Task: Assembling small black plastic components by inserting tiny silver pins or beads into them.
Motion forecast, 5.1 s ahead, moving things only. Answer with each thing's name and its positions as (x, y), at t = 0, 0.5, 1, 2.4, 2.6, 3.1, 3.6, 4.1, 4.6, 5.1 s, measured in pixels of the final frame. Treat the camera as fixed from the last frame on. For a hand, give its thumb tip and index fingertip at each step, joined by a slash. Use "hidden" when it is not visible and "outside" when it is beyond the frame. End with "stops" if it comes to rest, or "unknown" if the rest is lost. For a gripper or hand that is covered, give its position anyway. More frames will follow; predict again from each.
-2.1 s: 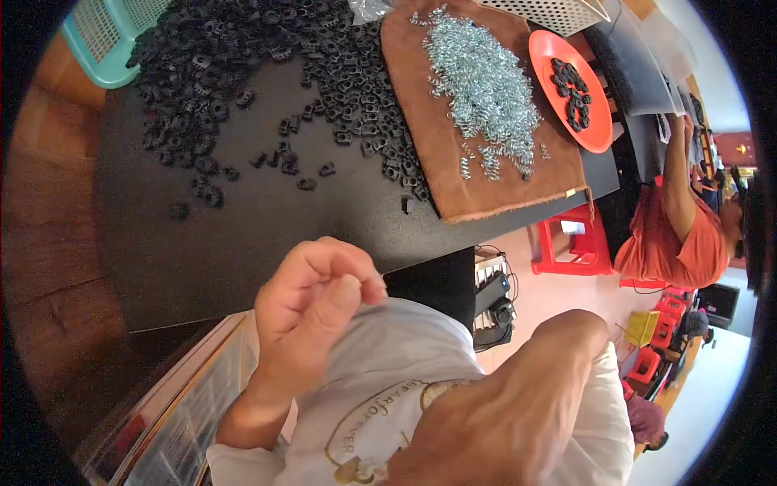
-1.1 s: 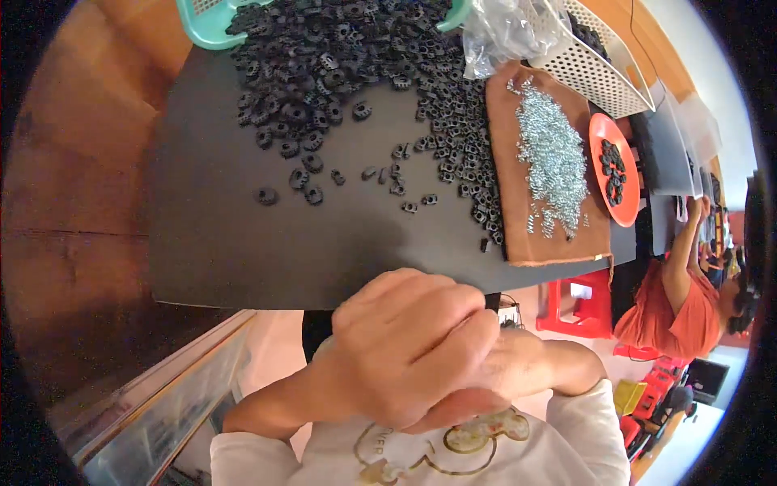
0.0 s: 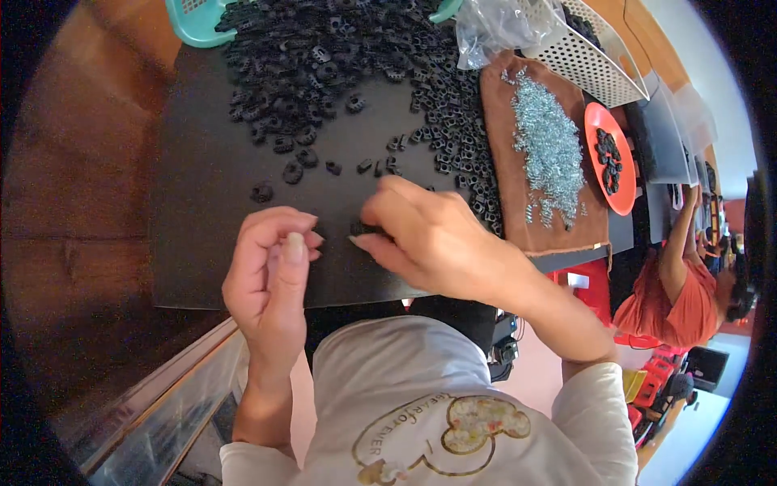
black plastic cord-lock housing: (361, 227) (452, 254) (477, 275) (461, 244) (454, 243) (455, 239) (430, 255) (417, 272) (409, 259) (458, 249)
small silver spring: hidden hidden hidden (507, 229) (464, 246) hidden hidden hidden hidden hidden
small black plastic plunger: (333, 168) (333, 168) (333, 168) (333, 168) (333, 168) (333, 168) (333, 168) (353, 170) (378, 174) (492, 254)
left hand: (297, 239)/(307, 226) (435, 260)/(431, 248) (443, 257)/(459, 275) (429, 232)/(452, 257) (425, 226)/(448, 250) (421, 222)/(447, 242) (407, 238)/(431, 257) (402, 255)/(418, 274) (391, 241)/(411, 262) (428, 232)/(447, 254)
right hand: (374, 242)/(381, 223) (458, 272)/(467, 249) (469, 298)/(479, 264) (501, 244)/(503, 237) (480, 246)/(477, 244) (471, 255)/(468, 221) (463, 213)/(457, 197) (342, 170)/(342, 158) (387, 185)/(401, 171) (493, 265)/(486, 253)

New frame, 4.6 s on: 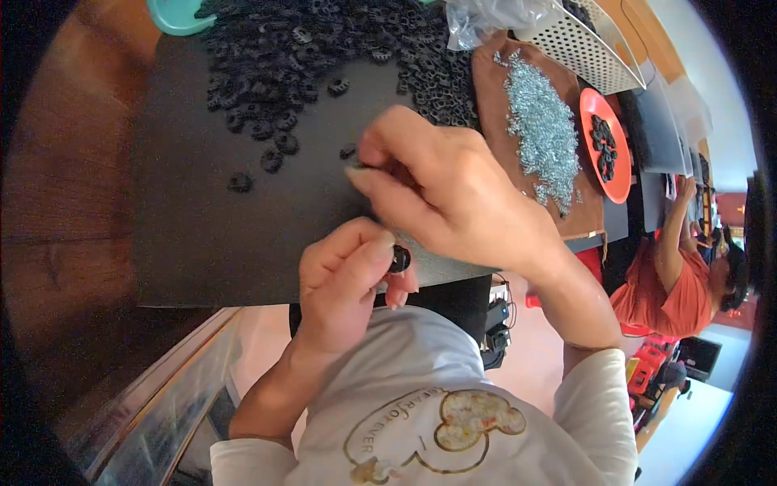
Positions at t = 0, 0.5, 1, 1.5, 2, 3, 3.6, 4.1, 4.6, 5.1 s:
black plastic cord-lock housing: (398, 259) (442, 247) (459, 243) (465, 250) (473, 261) (466, 254) (465, 256) (471, 264) (598, 172) hidden
small black plastic plunger: (361, 164) (488, 252) (488, 244) (483, 250) (480, 258) (473, 246) (468, 245) hidden hidden hidden
left hand: (377, 239)/(401, 261) (419, 228)/(440, 250) (440, 225)/(452, 248) (451, 236)/(457, 253) (463, 246)/(460, 264) (456, 253)/(458, 265) (460, 257)/(463, 254) (462, 261)/(463, 262) (463, 261)/(469, 274) (474, 264)/(471, 281)
right hand: (371, 175)/(387, 160) (493, 263)/(485, 250) (498, 252)/(492, 239) (493, 259)/(490, 250) (490, 269)/(494, 265) (473, 272)/(485, 244) (462, 272)/(480, 233) (473, 270)/(491, 241) (584, 187)/(599, 166) (567, 170)/(568, 152)

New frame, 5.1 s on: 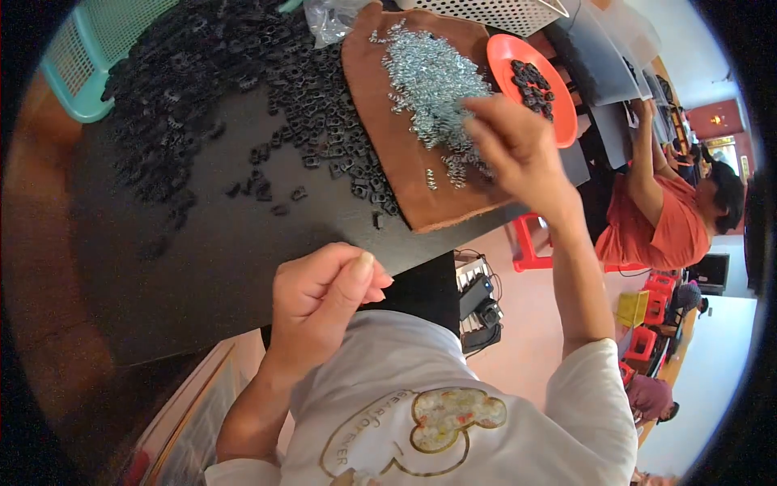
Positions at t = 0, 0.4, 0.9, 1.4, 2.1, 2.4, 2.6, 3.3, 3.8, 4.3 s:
black plastic cord-lock housing: (215, 129) (215, 129) (236, 137) (310, 230) (324, 262) (317, 272) (316, 288) (326, 254) stops
left hand: (367, 261)/(377, 277) (372, 258)/(382, 275) (366, 256)/(379, 276) (285, 228)/(330, 232) (302, 252)/(337, 262) (282, 256)/(332, 263) (272, 248)/(332, 247) (313, 263)/(339, 256) (295, 257)/(332, 268) (299, 259)/(332, 255)
right hand: (475, 130)/(473, 110) (273, 129)/(266, 115) (259, 145)/(264, 129) (352, 260)/(325, 222) (339, 276)/(321, 236) (337, 290)/(309, 253) (337, 290)/(315, 264) (489, 173)/(487, 164) (459, 163)/(453, 149) (461, 169)/(456, 154)

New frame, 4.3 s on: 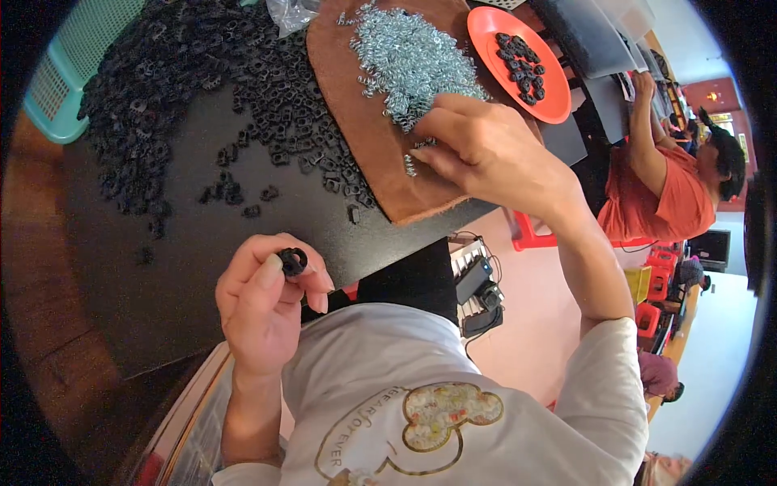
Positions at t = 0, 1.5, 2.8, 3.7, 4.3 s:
black plastic cord-lock housing: (291, 261) (292, 259) (286, 252) (310, 258) (283, 248)
small silver spring: hidden (444, 162) (296, 245) hidden hidden
left hand: (265, 265)/(300, 258) (264, 263)/(300, 251) (265, 252)/(299, 242) (302, 259)/(326, 266) (283, 249)/(316, 253)
right hand: (441, 151)/(434, 136) (465, 171)/(465, 160) (317, 252)/(331, 244) (269, 134)/(256, 124) (248, 150)/(245, 130)

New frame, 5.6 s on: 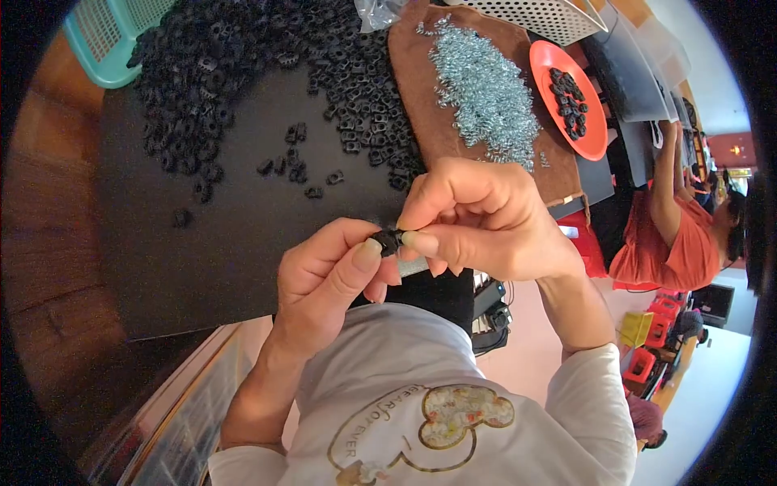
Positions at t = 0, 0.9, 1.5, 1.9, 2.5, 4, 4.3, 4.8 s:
black plastic cord-lock housing: (384, 243) (383, 258) (398, 247) (402, 253) (391, 242) (543, 80) stops
small black plastic plunger: (399, 237) (393, 253) (404, 234) (407, 243) (396, 232) hidden hidden hidden
left hand: (365, 252)/(388, 237) (375, 262)/(392, 259) (390, 262)/(407, 255) (391, 259)/(410, 268) (383, 251)/(399, 246) (384, 257)/(400, 267) (395, 256)/(406, 263) (401, 256)/(414, 269)
right hand: (415, 249)/(416, 241) (409, 266)/(413, 259) (408, 279)/(408, 235) (402, 280)/(408, 232) (398, 259)/(398, 218) (571, 110)/(568, 100) (485, 125)/(479, 107) (335, 88)/(327, 80)

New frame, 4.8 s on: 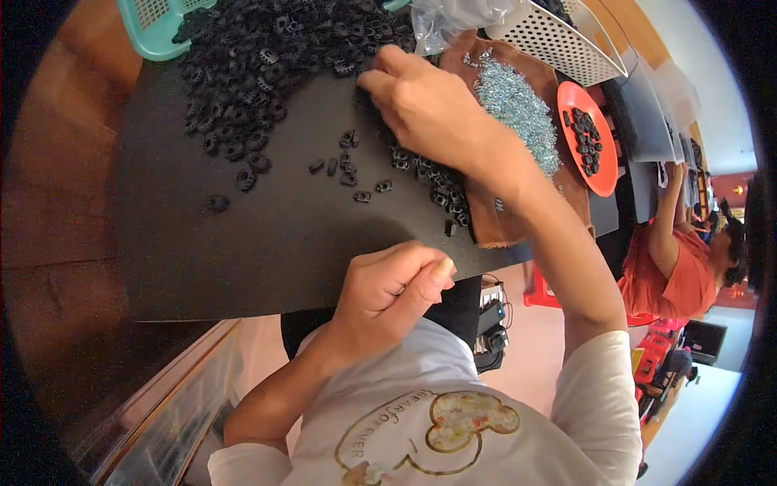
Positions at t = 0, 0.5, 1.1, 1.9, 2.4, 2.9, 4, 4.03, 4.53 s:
black plastic cord-lock housing: hidden hidden hidden (409, 157) (427, 239) (410, 261) (414, 281) (417, 279) (424, 266)
small silver spring: hidden hidden hidden hidden hidden hidden (530, 211) (531, 211) (443, 253)
left hand: (442, 265)/(447, 279) (443, 266)/(445, 280) (447, 265)/(448, 275) (430, 243)/(437, 250) (415, 240)/(421, 230) (385, 251)/(404, 248) (401, 277)/(411, 281) (403, 274)/(413, 279) (406, 257)/(418, 258)
right hand: (388, 103)/(382, 93) (358, 75)/(344, 64) (387, 134)/(375, 122) (422, 176)/(431, 151) (445, 263)/(431, 227) (428, 288)/(427, 255) (542, 227)/(542, 216) (541, 228)/(541, 219) (460, 265)/(454, 255)

